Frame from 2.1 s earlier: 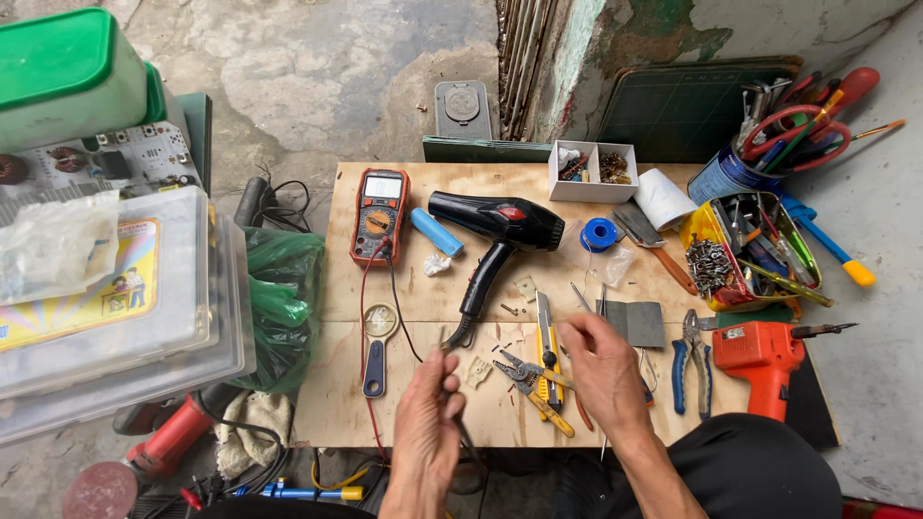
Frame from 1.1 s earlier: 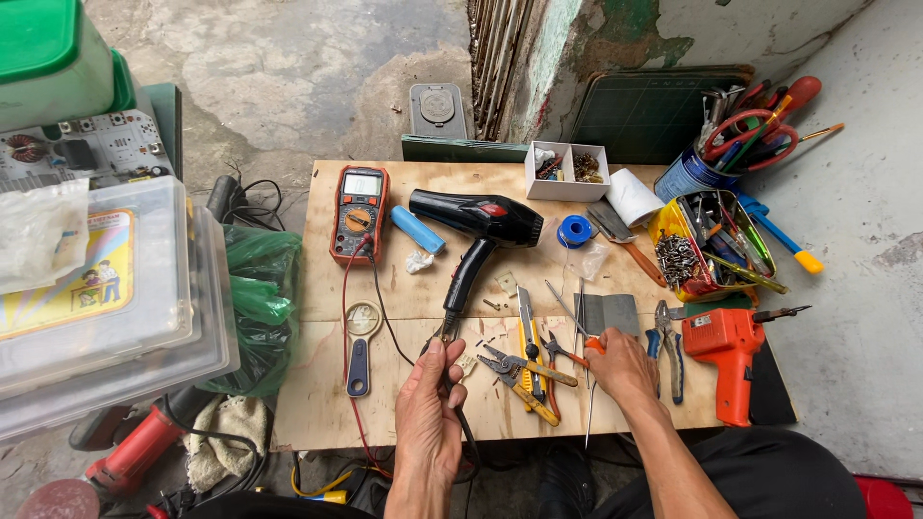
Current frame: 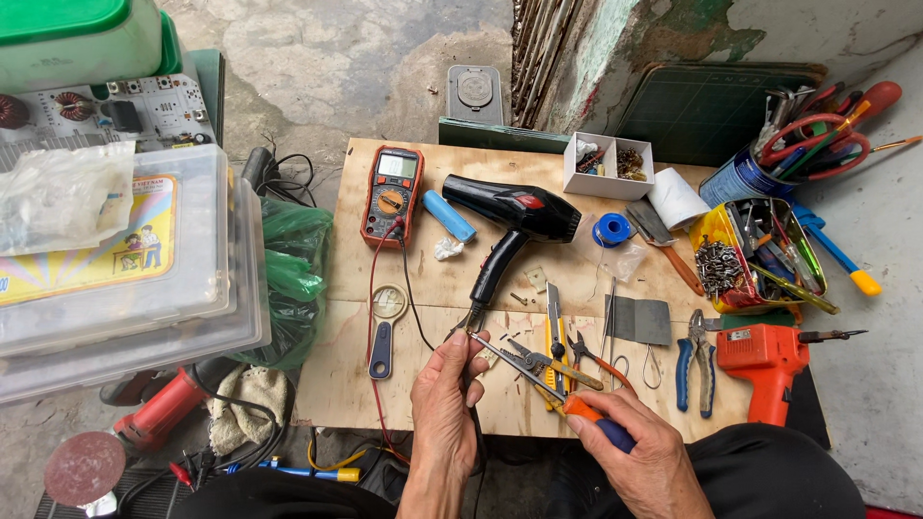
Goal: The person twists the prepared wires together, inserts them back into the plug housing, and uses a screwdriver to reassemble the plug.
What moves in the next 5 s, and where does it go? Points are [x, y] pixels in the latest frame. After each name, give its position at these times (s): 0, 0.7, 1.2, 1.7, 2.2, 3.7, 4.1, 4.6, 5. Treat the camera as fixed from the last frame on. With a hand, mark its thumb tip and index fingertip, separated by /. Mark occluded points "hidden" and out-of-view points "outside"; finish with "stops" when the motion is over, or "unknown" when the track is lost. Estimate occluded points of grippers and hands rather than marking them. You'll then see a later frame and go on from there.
orange and blue screwdriver: [573, 405] [560, 383] [549, 379] [548, 380] [550, 381] [549, 383] [579, 398] [581, 402] [590, 407]
black hair dryer power cord: [473, 415] [490, 405] [490, 405] [491, 408] [493, 408] [498, 419] [493, 419] [485, 415] [486, 415]
left hand: [460, 336]/[472, 338] [493, 350]/[500, 355] [494, 351]/[500, 355] [496, 353]/[505, 357] [498, 354]/[508, 358] [508, 360]/[518, 368] [501, 356]/[512, 362] [490, 349]/[498, 343] [489, 346]/[500, 350]
right hand: [573, 426]/[575, 395] [561, 387]/[570, 397] [557, 383]/[560, 394] [554, 383]/[559, 396] [552, 379]/[564, 399] [545, 381]/[565, 408] [570, 419]/[579, 398] [587, 426]/[576, 387] [587, 426]/[581, 383]

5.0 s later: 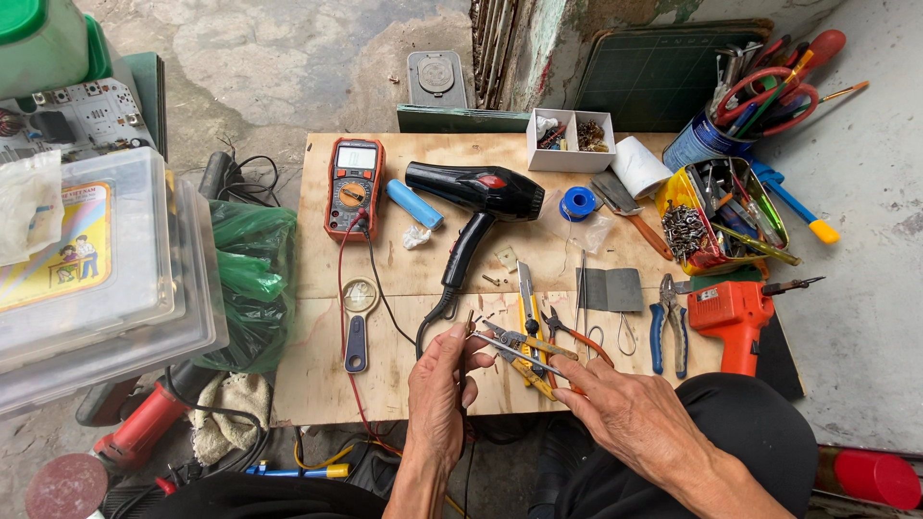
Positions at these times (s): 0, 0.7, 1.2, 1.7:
orange and blue screwdriver: [564, 378] [556, 396] [566, 394] [548, 392]
right hand: [562, 396]/[553, 355] [557, 407]/[529, 374] [575, 419]/[555, 372] [554, 417]/[531, 371]

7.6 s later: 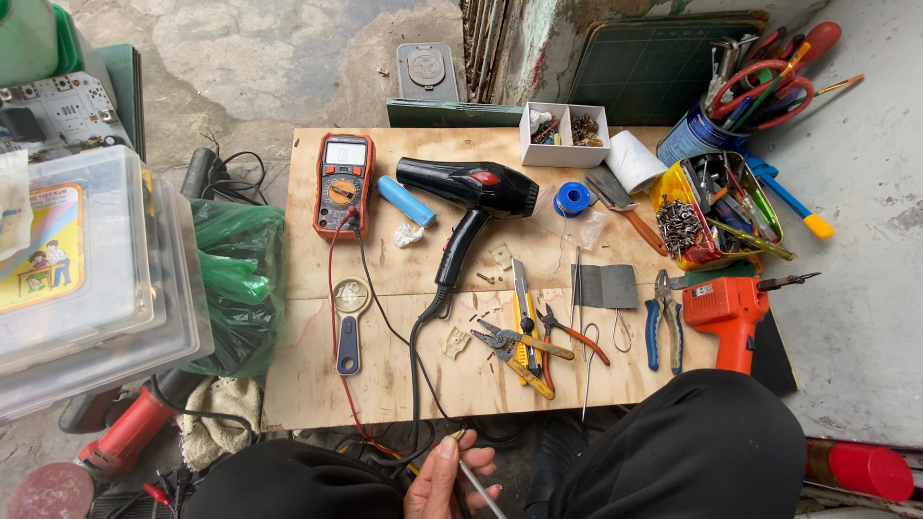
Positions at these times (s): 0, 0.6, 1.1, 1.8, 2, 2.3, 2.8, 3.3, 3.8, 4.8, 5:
orange and blue screwdriver: hidden [556, 299] [538, 311] stops
black hair dryer power cord: [430, 441] [460, 417] [466, 415] [458, 413] [454, 404] [440, 392] [456, 396] [440, 392] [433, 381] [453, 393] [455, 392]
small brass plug pin: [485, 277] [485, 277] [485, 277] [485, 277] [485, 277] [485, 277] [485, 277] [485, 277] [476, 272] [488, 337] [490, 337]
left hand: [449, 443]/[473, 433] [451, 393]/[460, 376] [470, 368]/[475, 361] [468, 361]/[469, 363] [466, 358]/[466, 361] [464, 356]/[467, 360] [484, 365]/[484, 370] [467, 364]/[467, 372] [457, 354]/[458, 359] [479, 368]/[482, 371] [481, 367]/[484, 370]

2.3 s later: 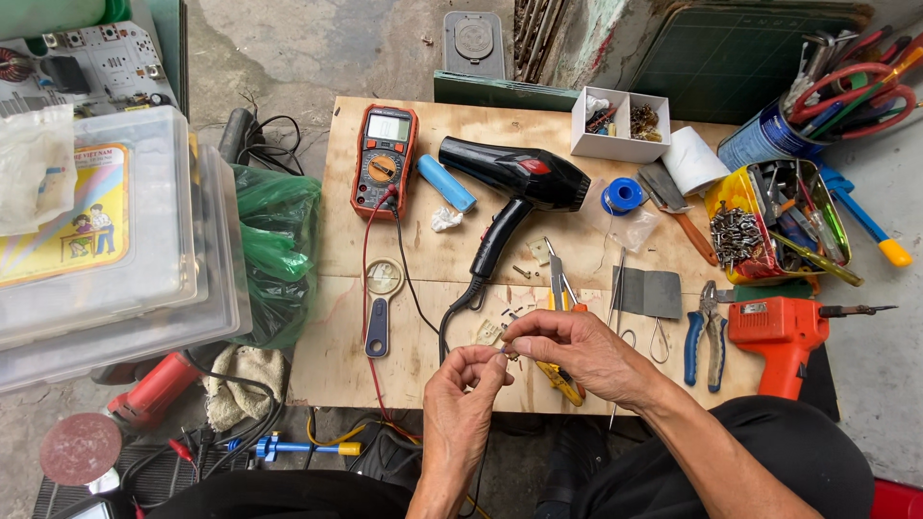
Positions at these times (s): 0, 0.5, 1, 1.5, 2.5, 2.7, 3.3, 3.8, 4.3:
small brass plug pin: [522, 271] [522, 271] [522, 271] [516, 268] [523, 337] [525, 337] [508, 338] stops
left hand: [501, 357]/[502, 361] [520, 368]/[518, 372] [501, 364]/[500, 372] [493, 354]/[492, 358] [516, 372]/[518, 375] [517, 371]/[519, 373] [519, 367]/[511, 348] [501, 359]/[507, 350] [507, 359]/[504, 363]
right hand: [516, 344]/[501, 346] [520, 352]/[520, 364] [533, 275]/[530, 286] [521, 274]/[518, 276] [533, 338]/[528, 324] [534, 338]/[530, 331] [532, 340]/[530, 328] [525, 349]/[522, 339] [518, 355]/[519, 347]

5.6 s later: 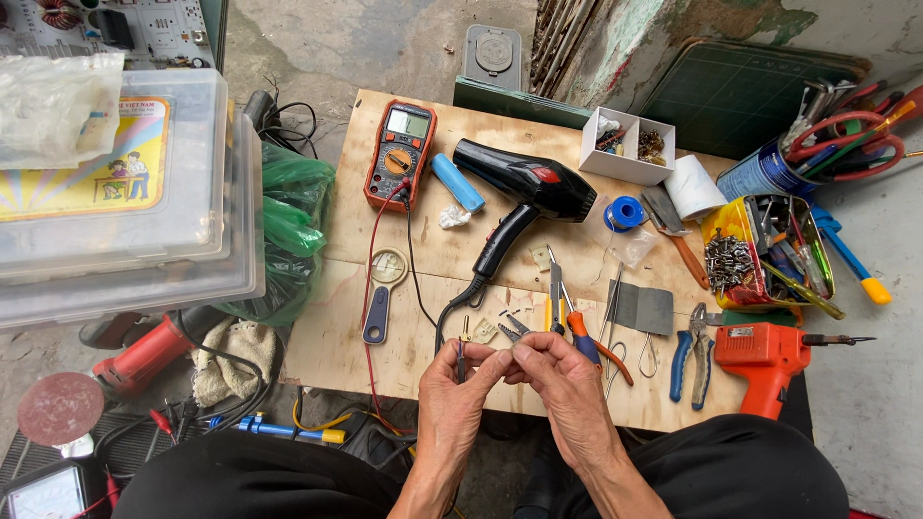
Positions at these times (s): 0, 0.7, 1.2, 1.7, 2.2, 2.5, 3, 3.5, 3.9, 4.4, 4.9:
black hair dryer power cord: [461, 369] [475, 395] stops
small brass plug pin: [513, 342] [547, 331] [527, 344] [520, 350] stops
left hand: [507, 351]/[496, 359] [504, 377]/[511, 366] [512, 368]/[515, 372] [511, 369]/[514, 374] [508, 373]/[512, 380] [510, 373]/[513, 384] [505, 375]/[508, 382] [507, 371]/[509, 372] [510, 375]/[513, 379] stops
right hand: [520, 350]/[516, 349] [558, 335]/[547, 334] [542, 339]/[532, 340] [536, 343]/[522, 345] [532, 347]/[521, 346] [531, 348]/[520, 347] [527, 350]/[516, 349] [531, 349]/[519, 348] [531, 349]/[520, 348] [531, 349]/[524, 346] [531, 351]/[519, 355]

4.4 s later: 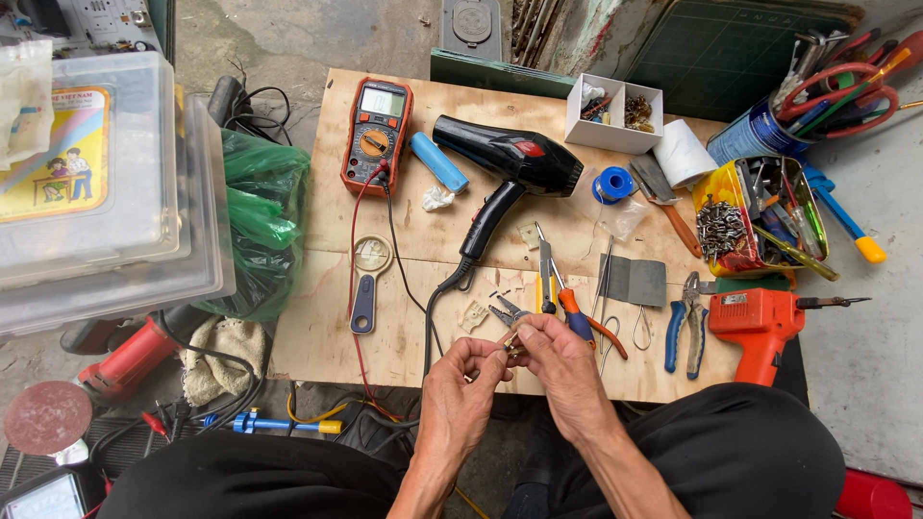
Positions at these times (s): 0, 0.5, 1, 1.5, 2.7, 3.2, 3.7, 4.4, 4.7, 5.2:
orange and blue screwdriver: [565, 296] [565, 296] [565, 296] [565, 296] [608, 393] [604, 388] [602, 390] [606, 382] [609, 376] [611, 365]
black hair dryer power cord: [470, 376] [468, 379] [473, 376] [484, 396] [465, 382] [466, 384] [465, 385] [462, 387] [467, 388] [470, 385]
small brass plug pin: [508, 336] [509, 338] [515, 345] [517, 360] [477, 316] [479, 316] [477, 317] [482, 320] stops
left hand: [502, 352]/[506, 358] [499, 355]/[504, 362] [504, 352]/[512, 352] [502, 350]/[508, 355] [470, 326]/[480, 329] [472, 329]/[481, 332] [472, 328]/[482, 331] [473, 331]/[480, 331] stops
right hand: [522, 330]/[515, 327] [521, 332]/[510, 336] [528, 332]/[513, 337] [545, 330]/[528, 322] [643, 425]/[647, 402] [638, 419]/[642, 399] [637, 420]/[641, 398] [666, 385]/[638, 374] [673, 372]/[654, 368] [658, 370]/[657, 356]

